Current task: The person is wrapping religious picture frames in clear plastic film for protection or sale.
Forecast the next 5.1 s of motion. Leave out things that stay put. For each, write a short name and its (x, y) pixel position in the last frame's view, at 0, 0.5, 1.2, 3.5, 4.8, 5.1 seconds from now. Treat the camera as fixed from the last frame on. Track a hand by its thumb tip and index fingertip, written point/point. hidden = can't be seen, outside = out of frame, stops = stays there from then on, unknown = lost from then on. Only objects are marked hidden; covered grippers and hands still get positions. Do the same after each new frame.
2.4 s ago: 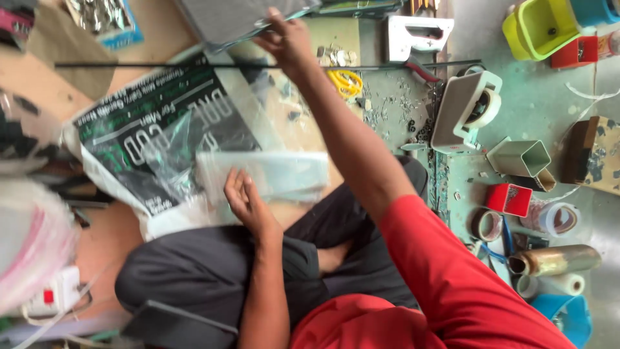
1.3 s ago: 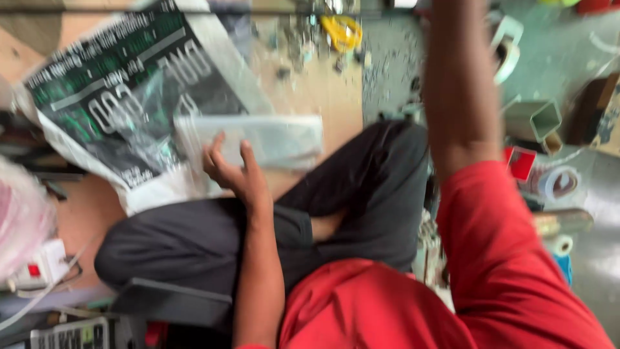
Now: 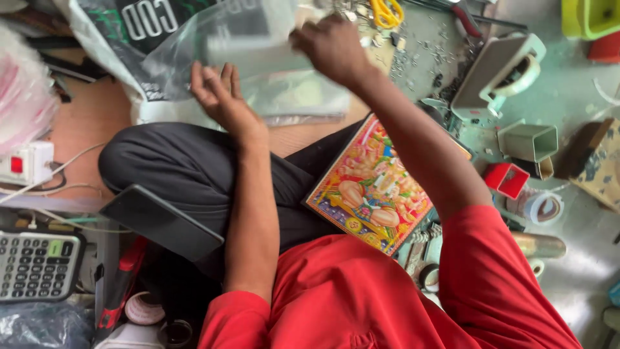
single clear plastic sleeve: hidden hidden (282, 49) hidden (515, 124) (543, 150)
stack of clear plastic sleeves: (271, 63) (280, 51) (281, 53) (310, 68) stops
left hand: (215, 73)/(203, 66) (227, 87)/(207, 78) (232, 90)/(214, 79) (359, 77)/(291, 16) (388, 132)/(393, 128) (409, 138)/(404, 140)
right hand: (295, 46)/(296, 35) (283, 78)/(292, 58) (270, 77)/(278, 61) unknown

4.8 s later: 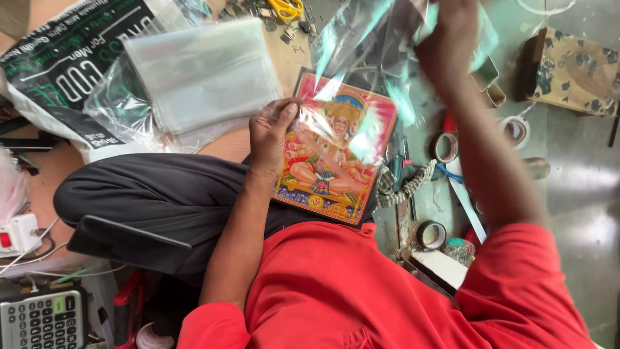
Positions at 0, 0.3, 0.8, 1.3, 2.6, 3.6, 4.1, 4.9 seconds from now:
single clear plastic sleeve: (392, 58) (419, 70) (406, 84) (422, 99) (339, 138) (365, 118) (365, 118) (349, 179)
left hand: (293, 107)/(297, 103) (305, 104)/(307, 109) (311, 105)/(324, 105) (322, 99)/(316, 120) (292, 149)/(291, 142) (346, 148)/(334, 150) (324, 107)/(337, 126) (333, 130)/(336, 136)
right hand: (418, 19)/outside (306, 127)/(323, 100) (335, 120)/(346, 106) (340, 139)/(346, 127) (313, 156)/(323, 115) (347, 156)/(351, 146) (407, 149)/(406, 145) (368, 163)/(359, 90)

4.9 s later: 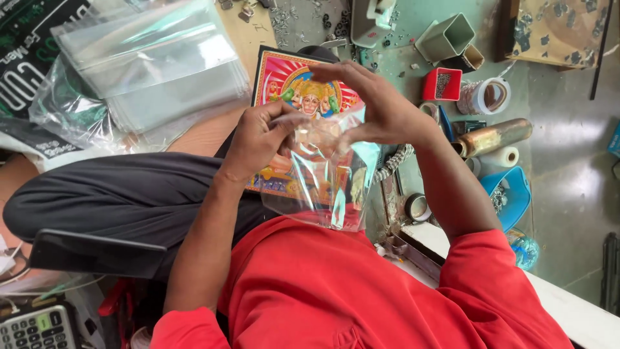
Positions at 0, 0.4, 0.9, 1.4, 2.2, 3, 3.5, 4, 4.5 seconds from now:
single clear plastic sleeve: (320, 170) (315, 159) (330, 151) (330, 170) (395, 89) (346, 161) (415, 91) (323, 14) (365, 17)
left hand: (300, 118)/(305, 123) (282, 100)/(292, 111) (306, 139)/(301, 137) (306, 111)/(310, 115) (313, 99)/(325, 101) (315, 108)/(317, 105) (323, 100)/(325, 100) unknown
right hand: (334, 152)/(316, 72) (330, 116)/(313, 91) (326, 75)/(333, 81) (322, 106)/(325, 95) (323, 112)/(336, 106) (350, 95)/(366, 68) (354, 44)/(359, 44) (386, 50)/(377, 44) (396, 56)/(395, 49)

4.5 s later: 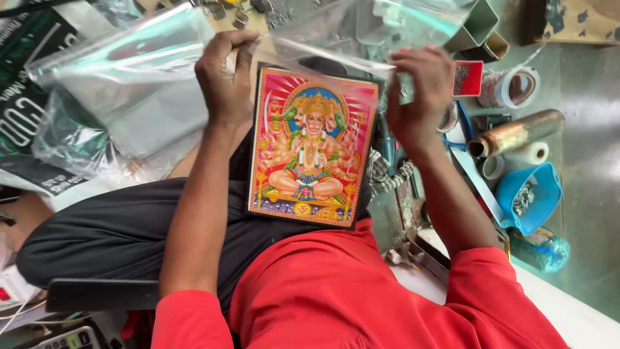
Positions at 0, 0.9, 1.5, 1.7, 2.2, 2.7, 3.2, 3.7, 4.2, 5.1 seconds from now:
single clear plastic sleeve: (358, 34) (365, 140) (384, 159) (380, 168) (340, 189) (322, 203) (241, 171) (282, 140) (305, 148) (343, 139)
left hand: (256, 44)/(254, 40) (233, 156)/(239, 156) (214, 217)/(216, 209) (214, 219)/(217, 210) (230, 191)/(215, 186) (228, 194)/(146, 181) (258, 226)/(251, 227) (241, 204)/(234, 182) (278, 183)/(271, 181) (321, 164)/(312, 151)
right hand: (394, 72)/(393, 65) (482, 149)/(489, 136) (501, 208)/(495, 188) (504, 217)/(493, 194) (405, 184)/(439, 134) (391, 173)/(386, 185) (310, 249)/(302, 237) (267, 230)/(256, 229) (306, 232)/(303, 200) (366, 182)/(369, 181)

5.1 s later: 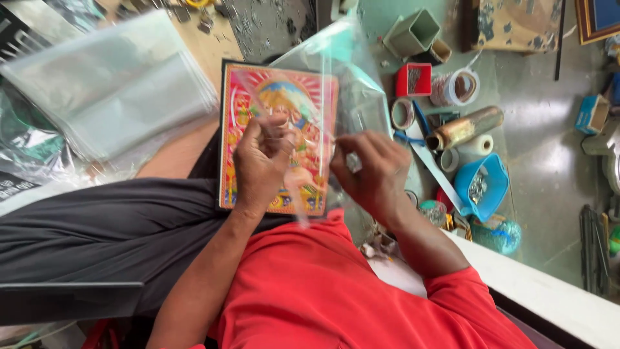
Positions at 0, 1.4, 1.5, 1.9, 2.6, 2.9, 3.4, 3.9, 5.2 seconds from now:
single clear plastic sleeve: (315, 107) (315, 28) (333, 32) (330, 66) (321, 71) (325, 67) (316, 46) (309, 30) (283, 12)
left hand: (295, 135)/(286, 123) (312, 120)/(318, 114) (309, 118)/(314, 113) (278, 101)/(276, 95) (283, 118)/(275, 115) (259, 97)/(254, 98) outside (245, 30)/(240, 22) (195, 63)/(189, 67)
right hand: (340, 146)/(343, 143) (354, 103)/(338, 95) (356, 107)/(337, 104) (343, 110)/(342, 82) (364, 81)/(373, 64) (372, 58)/(381, 53) (367, 8)/outside (358, 64)/(362, 58) (333, 60)/(336, 57)

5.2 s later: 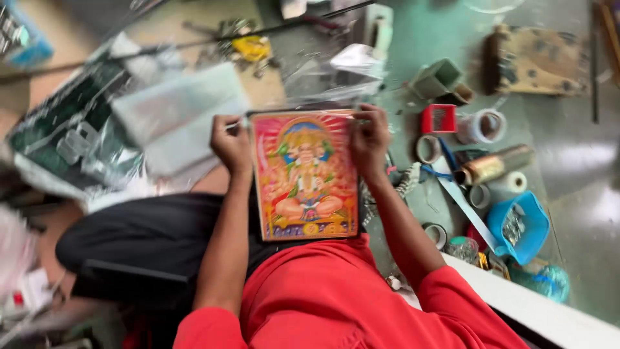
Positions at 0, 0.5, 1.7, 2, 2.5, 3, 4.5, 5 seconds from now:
colorful Hanuman picture frame: (306, 175) (306, 175) (306, 175) (306, 175) (306, 175) (306, 175) (247, 90) (250, 90)
single clear plastic sleeve: (315, 82) (312, 95) (272, 136) (224, 154) (229, 174) (238, 185) (248, 84) (253, 92)
left hand: (242, 120)/(237, 124) (261, 144)/(259, 145) (238, 215)/(230, 213) (127, 208)/(153, 179) (166, 192)/(152, 176) (186, 162)/(168, 163) (216, 161)/(193, 149) (250, 171)/(244, 169)
right hand: (356, 120)/(358, 118) (365, 134)/(368, 134) (334, 173)/(339, 169) (321, 179)/(325, 171) (309, 185)/(316, 178) (305, 188)/(313, 181) (278, 171)/(281, 147) (282, 158)/(284, 145)

